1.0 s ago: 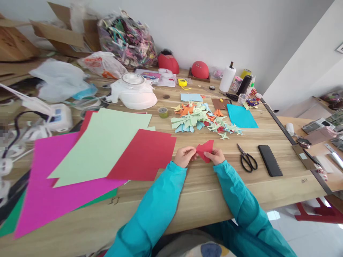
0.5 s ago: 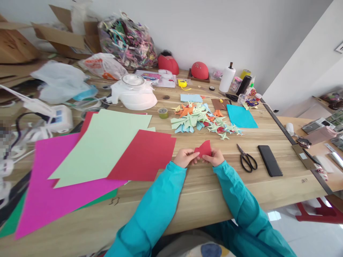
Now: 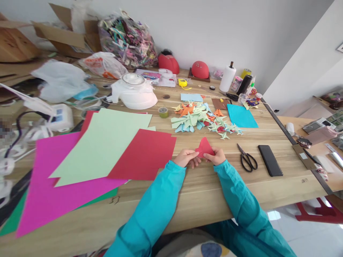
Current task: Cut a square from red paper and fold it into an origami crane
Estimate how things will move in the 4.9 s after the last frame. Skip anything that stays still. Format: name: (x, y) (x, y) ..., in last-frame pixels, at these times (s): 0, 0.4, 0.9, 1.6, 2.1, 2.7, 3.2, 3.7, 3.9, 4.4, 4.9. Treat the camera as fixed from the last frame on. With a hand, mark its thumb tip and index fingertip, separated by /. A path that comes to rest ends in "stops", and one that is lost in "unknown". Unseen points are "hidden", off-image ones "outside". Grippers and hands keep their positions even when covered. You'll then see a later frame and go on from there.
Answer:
left hand: (202, 153)/(200, 160) (203, 154)/(201, 160) (203, 155)/(201, 161) (202, 153)/(202, 159) (202, 160)/(204, 159) (205, 158)/(204, 158) stops

